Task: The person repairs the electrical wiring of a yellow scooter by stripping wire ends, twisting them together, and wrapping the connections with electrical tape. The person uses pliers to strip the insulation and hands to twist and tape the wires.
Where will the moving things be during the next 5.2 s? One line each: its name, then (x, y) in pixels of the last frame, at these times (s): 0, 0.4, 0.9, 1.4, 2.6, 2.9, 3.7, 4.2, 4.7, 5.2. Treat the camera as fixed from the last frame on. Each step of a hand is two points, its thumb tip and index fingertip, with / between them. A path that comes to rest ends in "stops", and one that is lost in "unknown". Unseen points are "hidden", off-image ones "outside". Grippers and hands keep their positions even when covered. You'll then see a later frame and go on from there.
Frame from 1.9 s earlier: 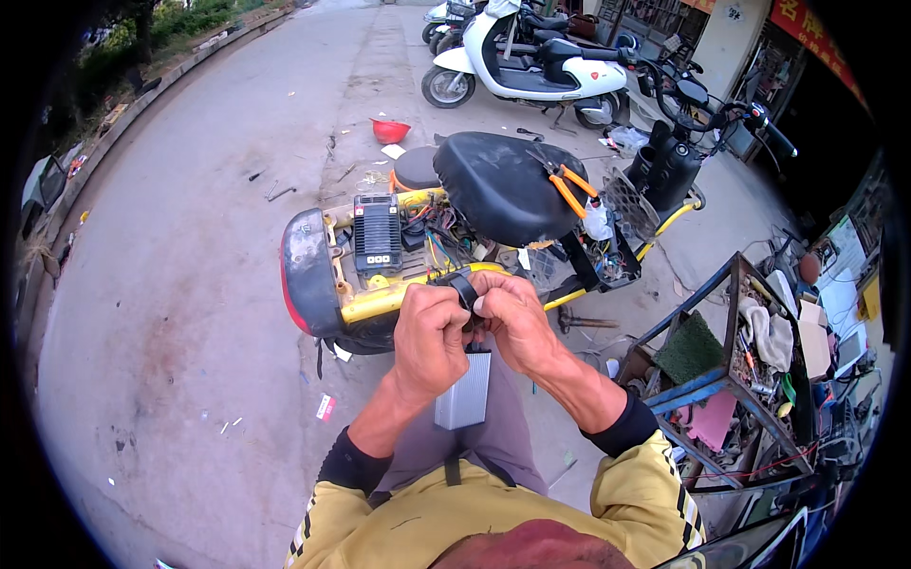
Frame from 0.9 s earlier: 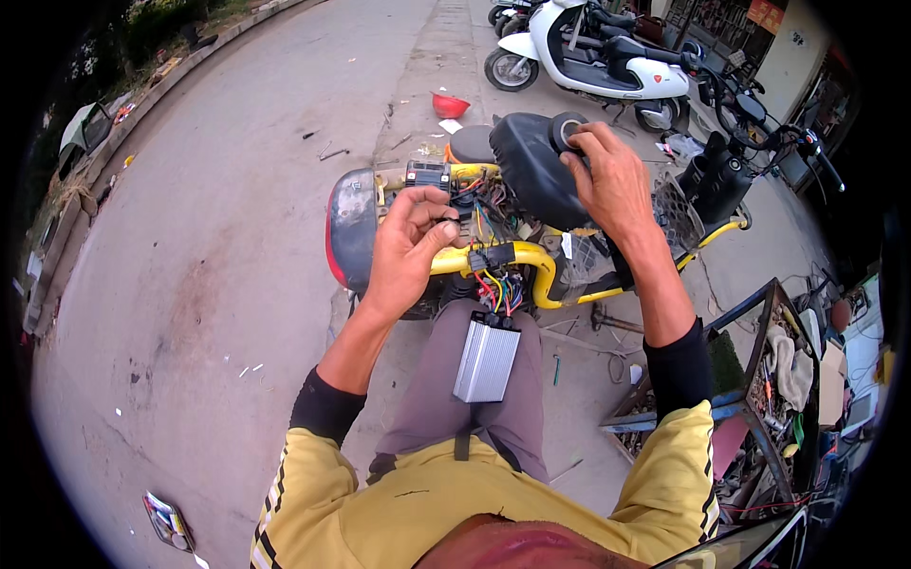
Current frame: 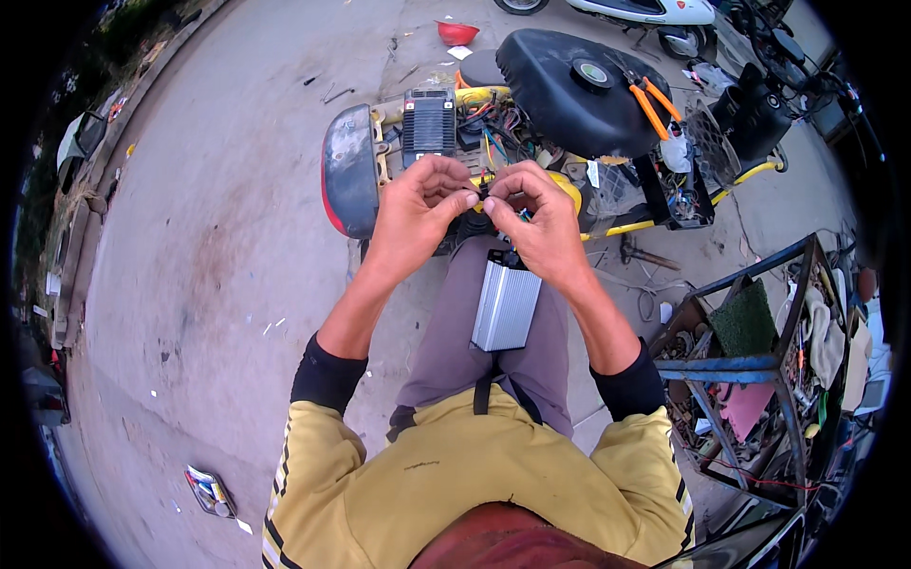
left hand: (470, 196)/(468, 176) (460, 201)/(463, 195) (475, 181)/(481, 173) (487, 179)/(496, 175) (495, 166)/(499, 153) (494, 158)/(498, 155) (494, 173)/(502, 163) (490, 162)/(493, 139) (490, 177)/(497, 168) (492, 177)/(493, 171)
right hand: (486, 204)/(493, 199) (501, 208)/(508, 196) (499, 192)/(503, 183) (501, 191)/(506, 180) (501, 185)/(505, 180) (502, 184)/(505, 179) (502, 183)/(505, 182) (504, 179)/(504, 180) (505, 179)/(506, 178) (497, 188)/(503, 182)

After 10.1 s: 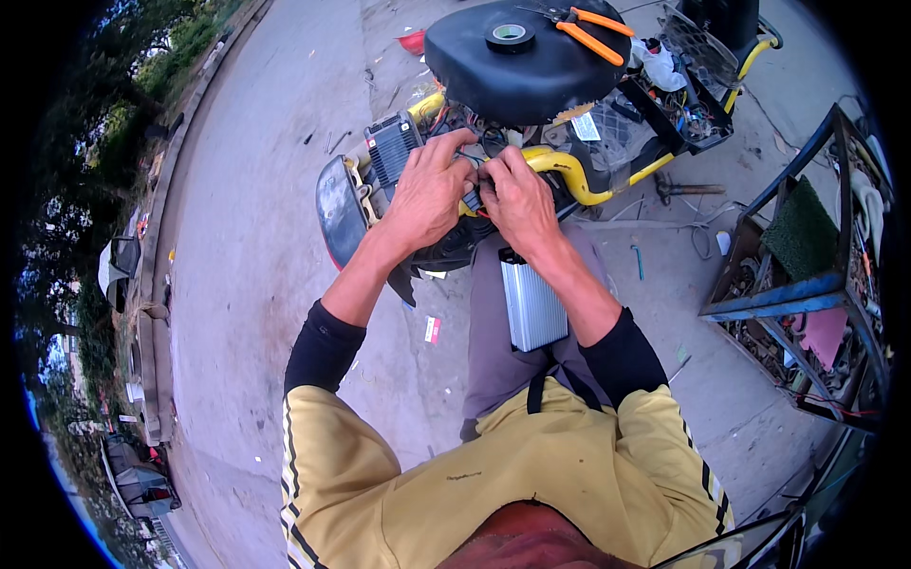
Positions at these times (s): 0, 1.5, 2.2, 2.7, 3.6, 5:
left hand: (463, 188)/(468, 178) (467, 169)/(467, 155) (466, 184)/(466, 176) (462, 200)/(464, 179) (463, 182)/(463, 175) (466, 194)/(466, 184)

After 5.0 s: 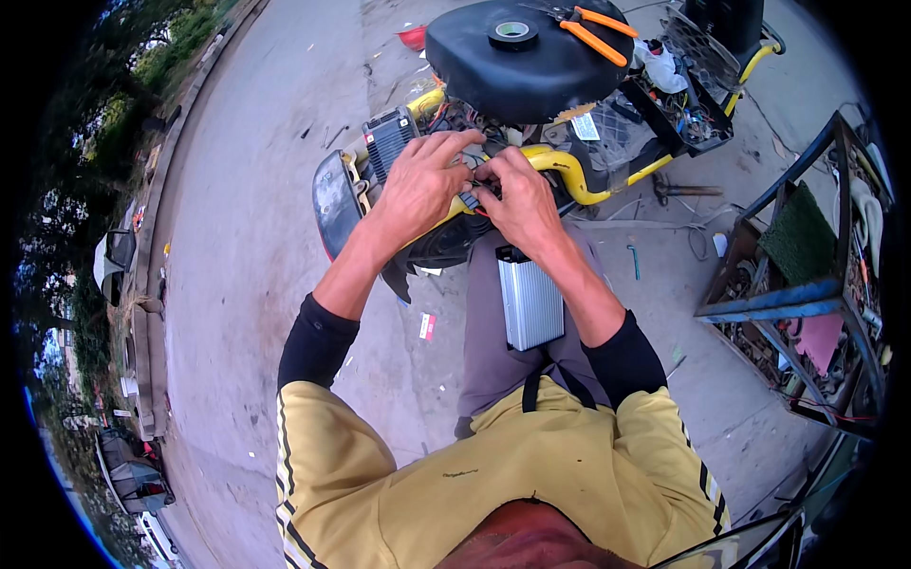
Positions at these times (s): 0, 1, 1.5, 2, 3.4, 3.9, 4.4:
left hand: (464, 192)/(464, 181) (461, 190)/(460, 170) (465, 192)/(469, 179) (447, 196)/(444, 187) (464, 188)/(454, 171) (461, 210)/(451, 204) (457, 205)/(449, 201)
right hand: (478, 192)/(483, 176) (476, 196)/(481, 185) (476, 198)/(484, 186) (482, 183)/(486, 179) (484, 183)/(485, 180) (475, 199)/(471, 191) (471, 202)/(474, 193)

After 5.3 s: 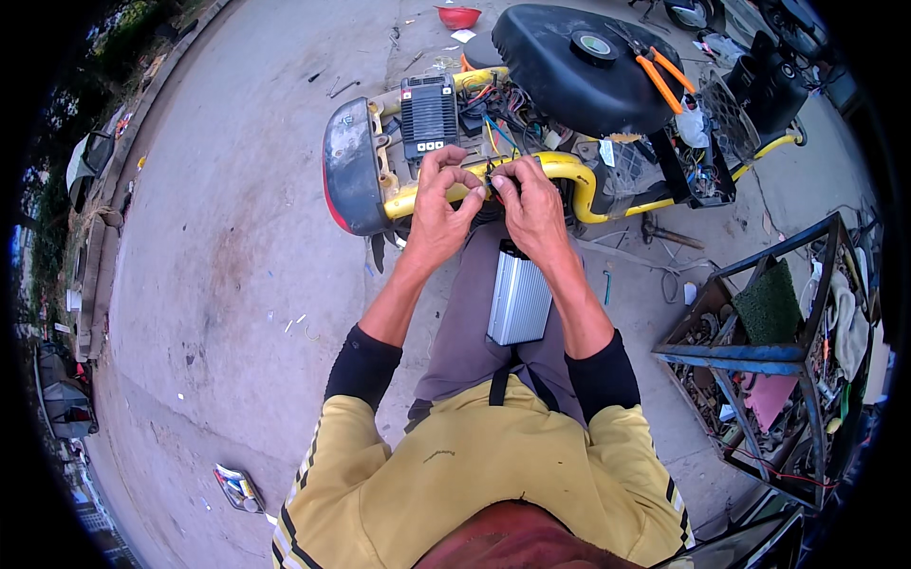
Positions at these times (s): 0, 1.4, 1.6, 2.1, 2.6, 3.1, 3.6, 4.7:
orange-handled pliers: (653, 68) (641, 59) (651, 70) (663, 71) (603, 148) (502, 133) (507, 132) (522, 131)
black connector block with wires: (492, 188) (510, 174) (518, 175) (518, 172) (518, 174) (502, 176) (503, 178) (510, 178)
left hand: (478, 192)/(474, 185) (482, 153)/(481, 151) (489, 155)/(488, 153) (487, 147)/(492, 149) (476, 150)/(482, 146) (489, 147)/(496, 146) stops
right hand: (497, 179)/(500, 176) (632, 89)/(658, 54) (639, 78)/(664, 55) (650, 72)/(670, 56) (582, 171)/(590, 145) (500, 148)/(507, 122) (506, 147)/(509, 122) (510, 148)/(515, 125)

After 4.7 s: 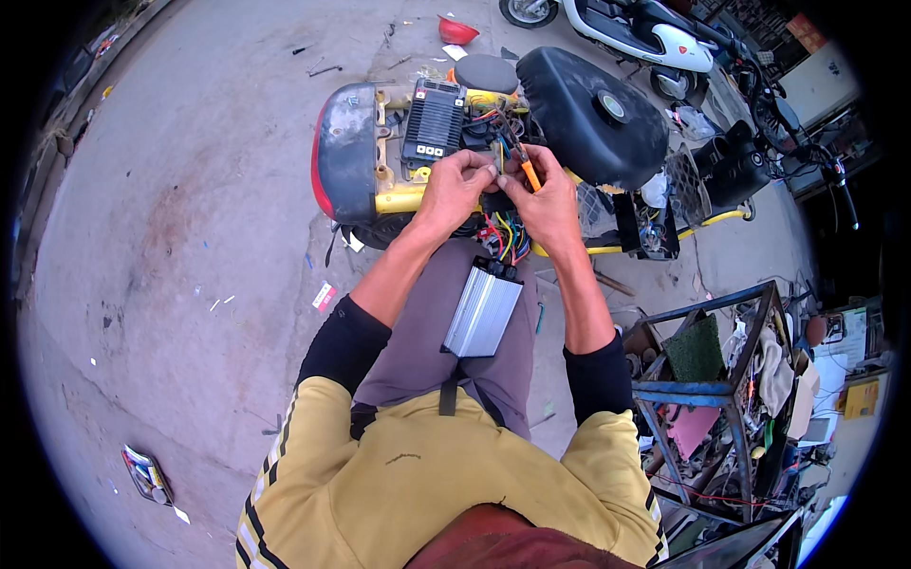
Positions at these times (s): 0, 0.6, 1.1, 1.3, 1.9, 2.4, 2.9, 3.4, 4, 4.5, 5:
orange-handled pliers: (524, 161) (509, 166) (550, 154) (552, 153) (553, 204) (541, 203) (541, 205) (540, 203) (538, 205) (540, 203) (606, 171)
black connector block with wires: (497, 201) (492, 198) (508, 195) (511, 196) (517, 200) (509, 200) stops
left hand: (490, 167)/(492, 168) (490, 171)/(495, 166) (500, 174)/(492, 167) (510, 176)/(507, 168) (507, 176)/(505, 170) (505, 175)/(502, 170) (503, 174)/(501, 172) (502, 173)/(500, 171) (502, 174)/(499, 173) (504, 174)/(500, 170) (496, 178)/(496, 168)
right hand: (507, 173)/(516, 153) (498, 178)/(509, 153) (518, 168)/(528, 153) (520, 168)/(529, 152) (549, 218)/(566, 190) (545, 219)/(554, 191) (546, 222)/(554, 197) (550, 222)/(554, 195) (546, 223)/(551, 200) (550, 221)/(558, 202) (598, 191)/(615, 162)

